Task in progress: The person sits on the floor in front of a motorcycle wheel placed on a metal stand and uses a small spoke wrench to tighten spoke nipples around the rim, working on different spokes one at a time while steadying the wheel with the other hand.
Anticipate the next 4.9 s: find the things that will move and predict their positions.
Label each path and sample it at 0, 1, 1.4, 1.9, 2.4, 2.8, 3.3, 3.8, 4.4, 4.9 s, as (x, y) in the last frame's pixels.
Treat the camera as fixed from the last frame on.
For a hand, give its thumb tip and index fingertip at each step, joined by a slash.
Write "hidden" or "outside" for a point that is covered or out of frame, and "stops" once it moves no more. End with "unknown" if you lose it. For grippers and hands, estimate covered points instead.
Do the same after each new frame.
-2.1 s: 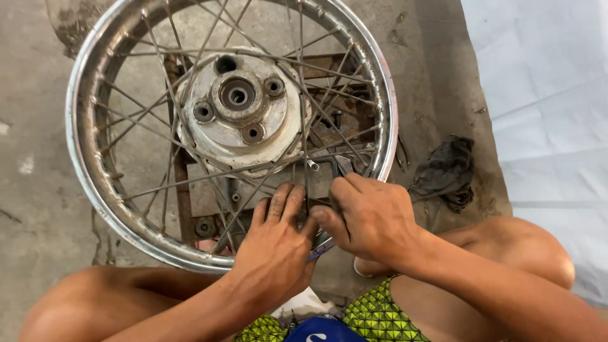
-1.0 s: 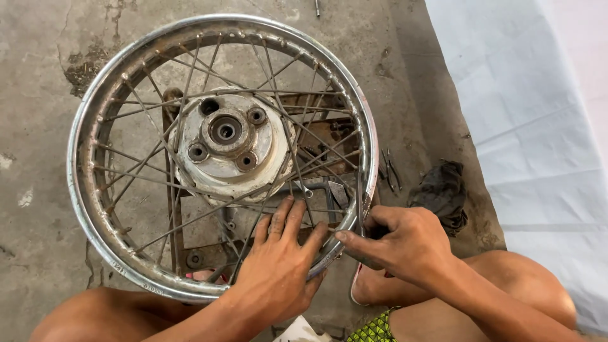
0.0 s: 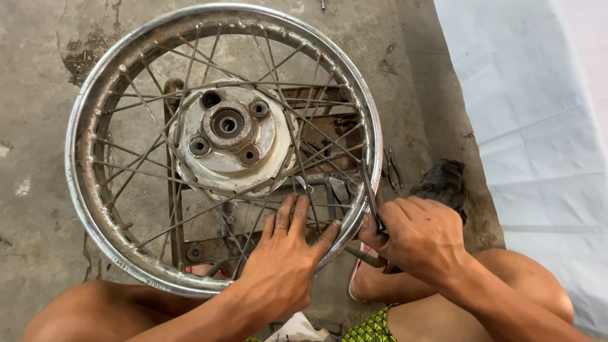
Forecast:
small dark spoke wrench: (371, 198) (392, 144) (405, 158) (378, 196) (379, 191) (367, 194) (384, 176) (391, 150) (380, 137) (384, 173)
right hand: (370, 209)/(392, 225) (417, 102)/(422, 137) (416, 144)/(415, 156) (367, 226)/(376, 203) (373, 216)/(381, 201) (353, 224)/(364, 208) (394, 176)/(389, 177) (418, 118)/(424, 143) (393, 90)/(404, 132) (396, 163)/(416, 185)

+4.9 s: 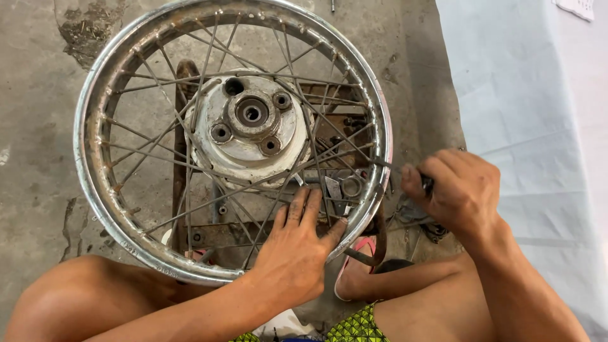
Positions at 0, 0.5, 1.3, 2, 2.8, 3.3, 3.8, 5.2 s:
small dark spoke wrench: (400, 169) (387, 184) (372, 187) (390, 168) (411, 150) (378, 182) (372, 183) (393, 142)
left hand: (316, 259)/(339, 220) (322, 257)/(337, 220) (316, 260)/(341, 216) (317, 262)/(342, 221) (315, 266)/(342, 224) (318, 261)/(342, 220) (323, 260)/(328, 233) (316, 265)/(343, 224)
right hand: (412, 161)/(430, 182) (387, 186)/(404, 185) (355, 238)/(354, 216) (395, 173)/(420, 195) (460, 93)/(436, 128) (359, 222)/(364, 207) (343, 222)/(352, 209) (404, 86)/(425, 120)

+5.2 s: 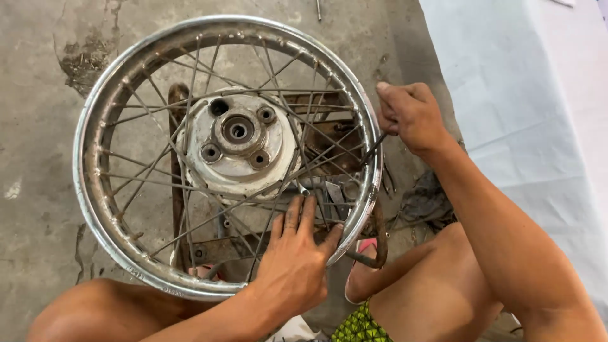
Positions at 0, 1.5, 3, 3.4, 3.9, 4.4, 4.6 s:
small dark spoke wrench: (378, 141) (369, 148) (362, 170) (349, 191) (372, 164) (383, 162) (381, 166)
left hand: (314, 268)/(338, 225) (314, 271)/(336, 223) (312, 271)/(337, 224) (316, 263)/(329, 229) (304, 268)/(335, 225) (277, 267)/(309, 213) (283, 294)/(273, 204)
right hand: (383, 86)/(407, 116) (362, 88)/(365, 131) (354, 131)/(367, 179) (332, 182)/(353, 202) (375, 120)/(371, 158) (384, 124)/(377, 144) (388, 133)/(383, 173)

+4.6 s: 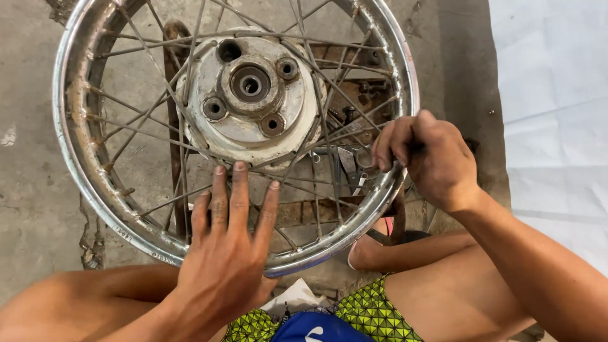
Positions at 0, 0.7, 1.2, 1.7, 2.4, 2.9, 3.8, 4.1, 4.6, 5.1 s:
spoked motorcycle wheel: (244, 103) (250, 101) (258, 92) (242, 99) (238, 92) (233, 97) stops
small dark spoke wrench: (409, 152) hidden hidden (443, 153) (409, 136) (398, 122) (384, 138) (403, 145) (409, 164) (400, 171)
left hand: (279, 278)/(274, 184) (265, 257)/(272, 184) (263, 255)/(268, 183) (303, 259)/(298, 191) (329, 273)/(312, 208) (332, 270)/(306, 212) (329, 264)/(300, 216) (325, 261)/(300, 213) (304, 262)/(296, 223) (292, 254)/(295, 237)
right hand: (424, 111)/(411, 160) (347, 187)/(362, 212) (342, 205)/(352, 214) (538, 65)/(504, 111) (438, 68)/(430, 74) (412, 61)/(408, 46) (391, 94)/(392, 70) (416, 126)/(449, 80) (422, 180)/(443, 167) (435, 182)/(432, 186)

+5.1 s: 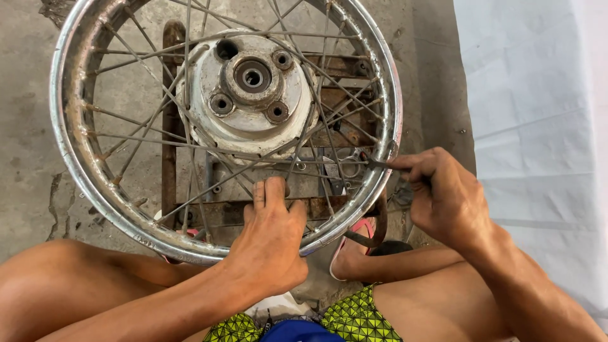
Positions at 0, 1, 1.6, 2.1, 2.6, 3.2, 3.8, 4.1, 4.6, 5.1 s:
spoked motorcycle wheel: (240, 93) (245, 85) (236, 86) (239, 90) (235, 82) (237, 96) (241, 100) (239, 93) (234, 109) (231, 99)
small dark spoke wrench: (391, 165) (393, 147) (378, 133) (382, 135) (392, 145) (401, 112) (399, 115) (405, 115) (399, 129) (386, 141)
left hand: (289, 245)/(292, 229) (272, 249)/(280, 219) (325, 249)/(286, 215) (326, 241)/(284, 212) (300, 271)/(296, 200) (307, 275)/(326, 191) (351, 199)/(353, 157) (397, 57)/(389, 35) (385, 66)/(371, 67) (387, 63)/(368, 62)
right hand: (422, 176)/(420, 177) (417, 97)/(407, 120) (388, 66)/(386, 84) (413, 78)/(390, 94) (454, 107)/(427, 127) (438, 75)/(419, 84) (430, 84)/(410, 91) (429, 88)/(419, 104) (443, 108)/(414, 135) (435, 135)/(413, 160)

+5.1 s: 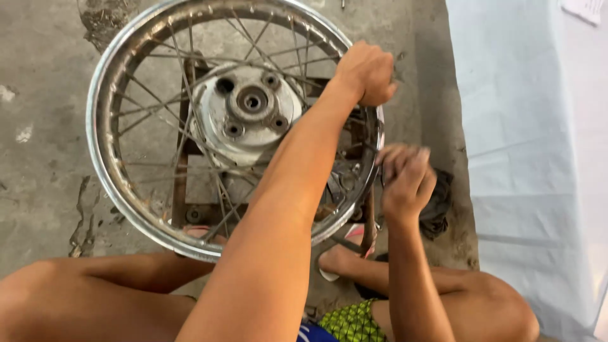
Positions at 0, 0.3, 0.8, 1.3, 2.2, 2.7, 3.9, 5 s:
spoked motorcycle wheel: (244, 114) (242, 108) (243, 111) (249, 113) (245, 117) (244, 116) (299, 103) (254, 108)
small dark spoke wrench: (379, 157) (400, 123) (382, 118) hidden hidden (369, 102) (415, 70) (396, 115)
left hand: (388, 83)/(371, 82) (389, 82)/(370, 84) (387, 67)/(375, 79) (394, 54)/(369, 61) (360, 45)/(349, 44) (356, 41)/(351, 49) (404, 142)/(441, 137) (340, 238)/(351, 188)
right hand: (423, 152)/(404, 175) (471, 75)/(445, 102) (412, 57)/(395, 83) (374, 59)/(381, 79) (366, 75)/(360, 94) (378, 78)/(374, 97) (409, 58)/(403, 70) (400, 92)/(398, 91)

